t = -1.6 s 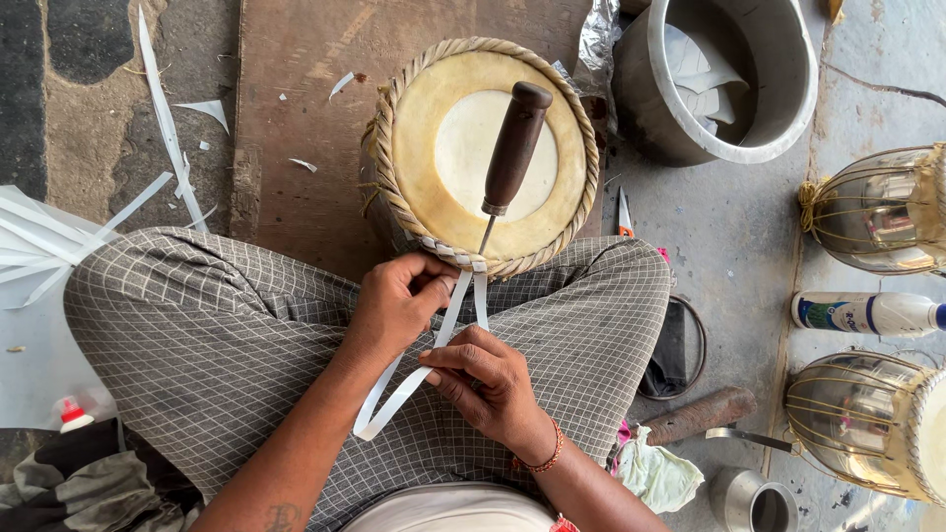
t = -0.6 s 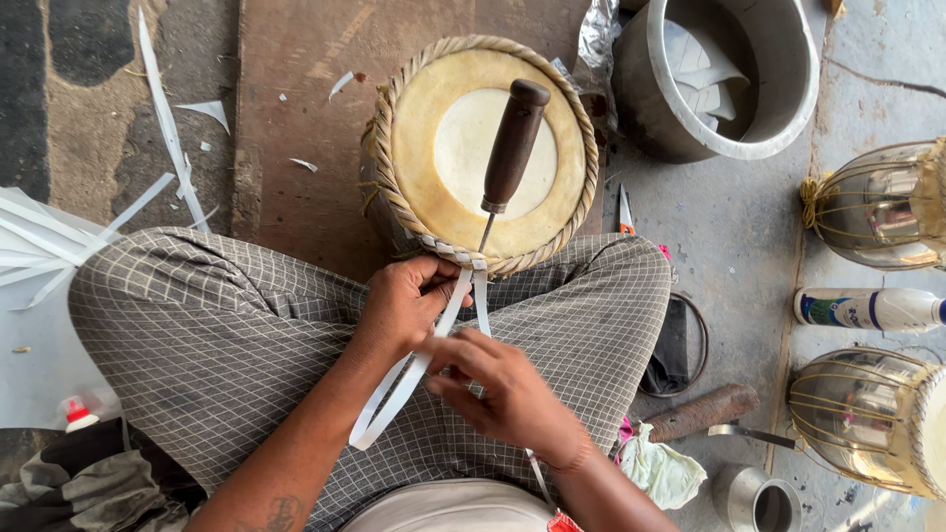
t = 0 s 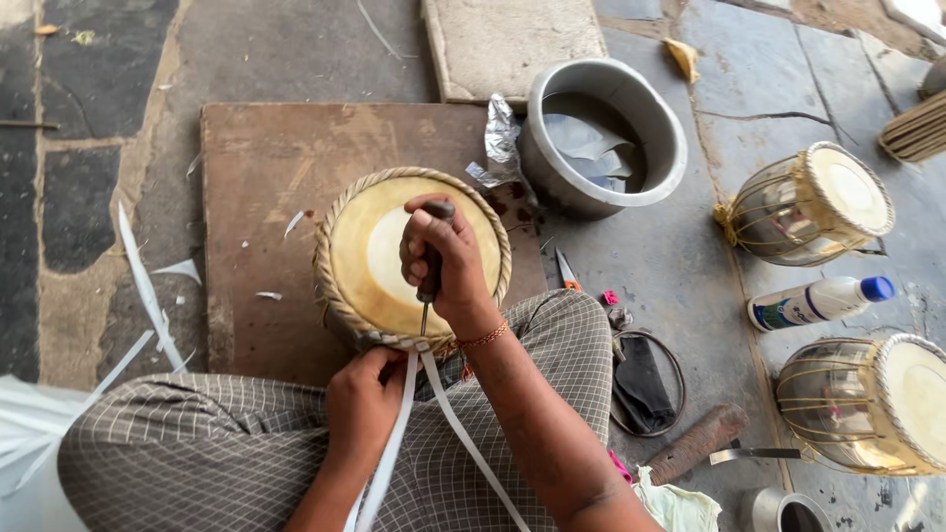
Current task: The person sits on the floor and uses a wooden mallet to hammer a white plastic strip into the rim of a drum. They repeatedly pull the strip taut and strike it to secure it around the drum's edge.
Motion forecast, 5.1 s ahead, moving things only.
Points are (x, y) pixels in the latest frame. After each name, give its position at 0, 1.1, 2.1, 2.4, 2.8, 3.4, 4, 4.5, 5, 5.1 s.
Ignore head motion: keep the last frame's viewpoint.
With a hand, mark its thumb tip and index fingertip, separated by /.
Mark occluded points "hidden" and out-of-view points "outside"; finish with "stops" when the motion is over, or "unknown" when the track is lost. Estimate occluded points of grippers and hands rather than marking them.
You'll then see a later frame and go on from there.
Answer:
wooden-handled awl: (432, 263) (478, 491) (477, 504) (477, 504) (477, 504) (477, 504) (477, 504) (474, 502) (530, 339) (558, 275)
white plastic strip: (384, 458) (426, 496) (459, 258) (450, 310) (538, 158) (504, 332) (509, 325) (456, 214) stops
left hand: (411, 359)/(400, 354) (425, 352)/(413, 318) (434, 350)/(425, 332) (423, 348)/(425, 327) (431, 348)/(428, 332) (437, 353)/(429, 329) (436, 360)/(426, 335) (443, 349)/(425, 328) (444, 316)/(426, 316) (444, 314)/(425, 320)
right hand: (420, 219)/(414, 209) (477, 494)/(452, 484) (505, 201)/(494, 194) (442, 339)/(446, 320) (552, 153)/(542, 146) (437, 333)/(436, 320) (441, 310)/(444, 307) (471, 526)/(459, 518) (525, 394)/(492, 342) (537, 312)/(516, 264)

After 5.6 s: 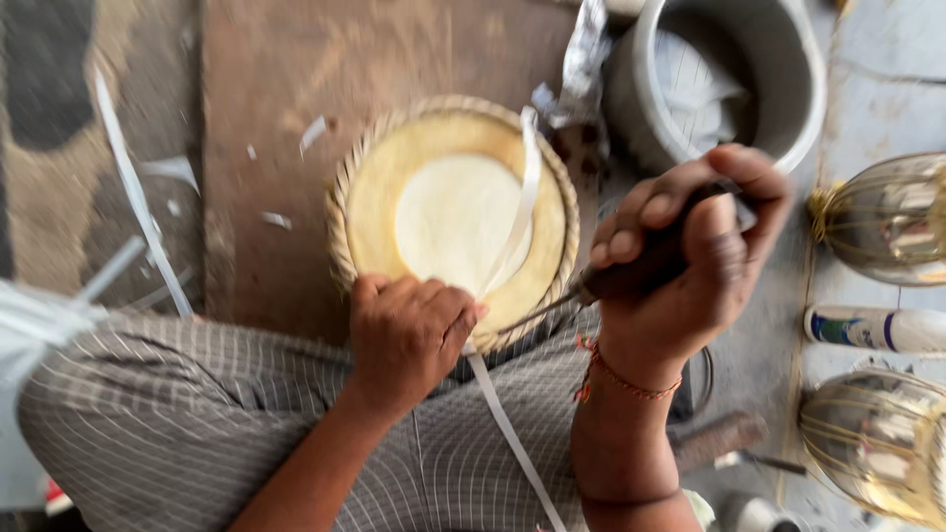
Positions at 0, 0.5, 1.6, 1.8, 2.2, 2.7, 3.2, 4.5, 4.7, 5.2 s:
wooden-handled awl: (643, 263) (535, 220) (504, 269) (484, 253) stops
white plastic strip: (513, 439) (513, 439) (513, 439) (513, 439) (517, 455) (577, 453) (575, 466) (452, 446) (485, 435) (446, 469)
drum with braided rim: (454, 225) (454, 225) (454, 225) (457, 229) (487, 188) (486, 190) (480, 193) (455, 226) stops
left hand: (486, 306)/(461, 310) (488, 315)/(469, 317) (469, 304)/(450, 305) (460, 328)/(451, 303) (521, 247)/(489, 233) (519, 253)/(488, 235) (499, 264)/(469, 252) (380, 341)/(383, 350) (390, 358)/(408, 347) (432, 449)/(428, 453)
right hand: (722, 213)/(714, 180) (583, 228)/(599, 186) (553, 208)/(518, 212) (517, 327)/(525, 320) (603, 243)/(566, 263) (607, 283)/(569, 291) (588, 306)/(550, 314) (524, 451)/(511, 445) (567, 414)/(564, 408) (509, 470)/(507, 452)

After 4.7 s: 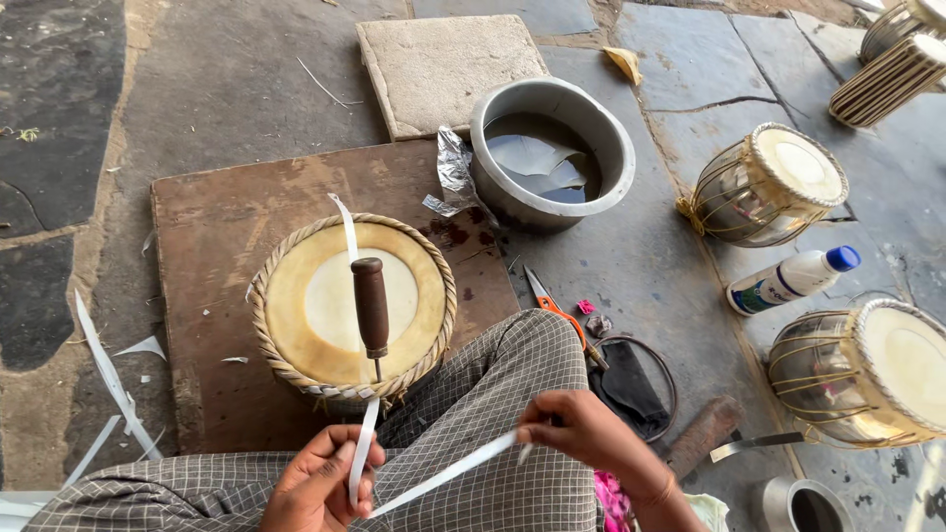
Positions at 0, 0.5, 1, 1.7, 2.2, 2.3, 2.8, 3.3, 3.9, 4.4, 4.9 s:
white plastic strip: (440, 477) (414, 521) outside outside outside outside outside outside outside outside outside
left hand: (348, 444)/(366, 432) (417, 528)/outside (440, 522)/(444, 512) (436, 528)/(435, 506) (380, 500)/(377, 495) (354, 460)/(355, 449) (368, 426)/(366, 418) (366, 429)/(365, 423) (381, 429)/(376, 419) (383, 424)/(382, 416) (384, 411)/(376, 405)
right hand: (517, 440)/(517, 438) (460, 493)/(458, 481) outside/(432, 515) (441, 517)/(442, 499) (385, 494)/(393, 485) outside/(381, 531) outside outside outside/(403, 517) (351, 289)/(365, 235) (377, 280)/(368, 251)

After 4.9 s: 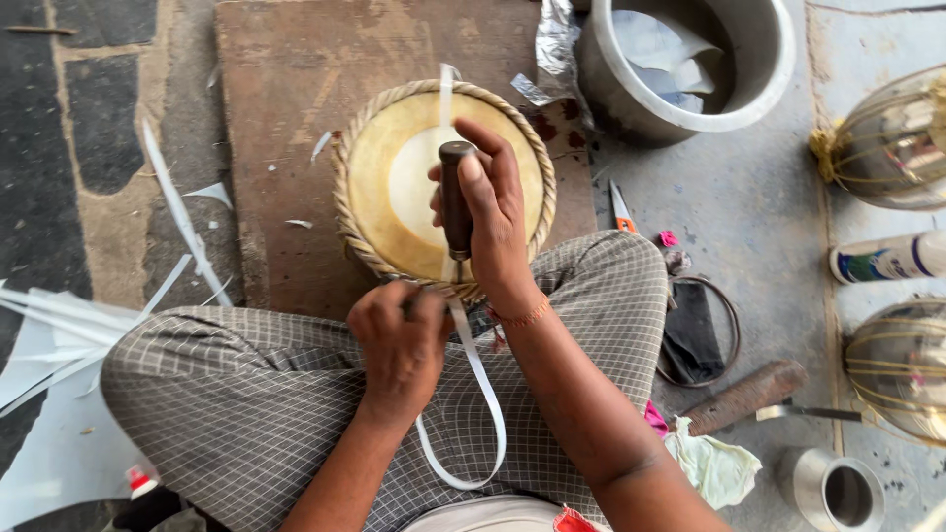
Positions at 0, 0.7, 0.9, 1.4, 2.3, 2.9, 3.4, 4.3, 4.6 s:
wooden-handled awl: (457, 204) (623, 159) (521, 465) (514, 449) stops
white plastic strip: (485, 470) (487, 383) (487, 383) (469, 352) (455, 196) (481, 160) (499, 151) (472, 151) (478, 168)
left hand: (448, 305)/(443, 298) (461, 301)/(472, 275) (470, 314)/(458, 258) (473, 316)/(449, 261) (477, 309)/(455, 268) (472, 308)/(455, 268) (468, 308)/(455, 274) stops
right hand: (475, 163)/(465, 125) (581, 173)/(570, 145) (525, 487)/(486, 455) (465, 282)/(482, 268) (454, 256)/(483, 246) (452, 254)/(480, 247) (499, 199)/(501, 201) (454, 267)/(462, 205) (463, 271)/(483, 218)

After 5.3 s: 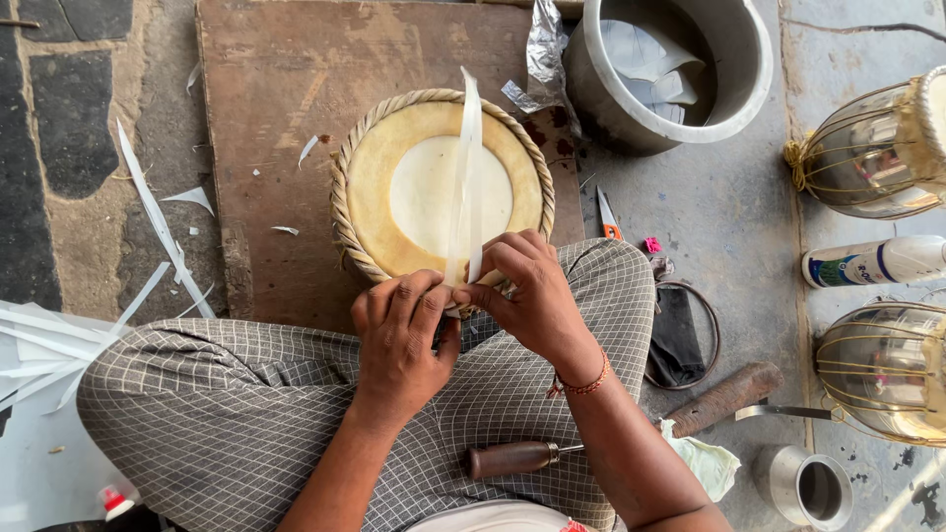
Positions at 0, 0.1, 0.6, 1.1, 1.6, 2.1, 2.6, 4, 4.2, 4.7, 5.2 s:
wooden-handled awl: (517, 458) (517, 458) (517, 458) (517, 458) (559, 370) (582, 260) (610, 323) (503, 406) (487, 402) (499, 406) (499, 406)
white plastic strip: (461, 177) (461, 177) (461, 177) (461, 177) (461, 177) (461, 177) (461, 177) (461, 177) (470, 161) (558, 366) (561, 328)
white plastic strip: (476, 199) (473, 201) (469, 201) (487, 180) stops
left hand: (457, 318)/(451, 289) (452, 317)/(449, 289) (447, 317)/(451, 299) (453, 329)/(452, 293) (468, 335)/(475, 298) (476, 339)/(478, 309) (476, 340)/(472, 311) (469, 323)/(448, 260) (466, 266)/(453, 251) (447, 263)/(454, 254) (503, 330)/(492, 310)
right hand: (455, 303)/(481, 284) (454, 301)/(481, 289) (475, 273)/(486, 275) (509, 289)/(521, 283) (565, 409)/(528, 351) (636, 253)/(659, 230) (619, 357)/(592, 316) (526, 411)/(500, 370) (506, 407)/(485, 362) (502, 328)/(486, 315) (569, 356)/(549, 353)

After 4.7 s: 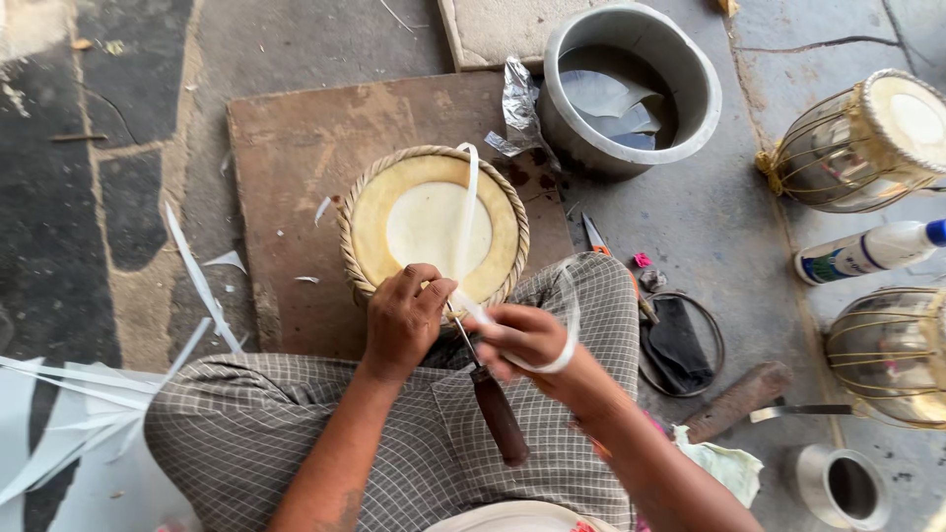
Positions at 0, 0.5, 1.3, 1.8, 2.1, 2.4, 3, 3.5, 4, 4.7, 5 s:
wooden-handled awl: (495, 406) (495, 406) (495, 406) (482, 393) (482, 393) (482, 394) (483, 394) (564, 462) (540, 486) stops
white plastic strip: (540, 362) (528, 323) (471, 301) (401, 208) (402, 206) (421, 205) (418, 210) (440, 226) (463, 332) (493, 418) (520, 410)
left hand: (445, 291)/(450, 283) (494, 340)/(483, 324) (514, 390)/(507, 377) (424, 306)/(407, 312) (427, 304)/(412, 312) (435, 305)/(423, 313) (440, 304)/(427, 310) (449, 318)/(441, 312) (437, 320)/(442, 306) (450, 342)/(436, 311) (451, 352)/(437, 322)
right hand: (496, 341)/(481, 332) (560, 362)/(544, 362) (515, 384)/(505, 394) (465, 414)/(470, 359) (467, 415)/(471, 361) (465, 416)/(470, 361) (473, 416)/(475, 365) (532, 465)/(517, 428) (474, 355)/(489, 366) (475, 347)/(461, 355) (480, 351)/(476, 371)

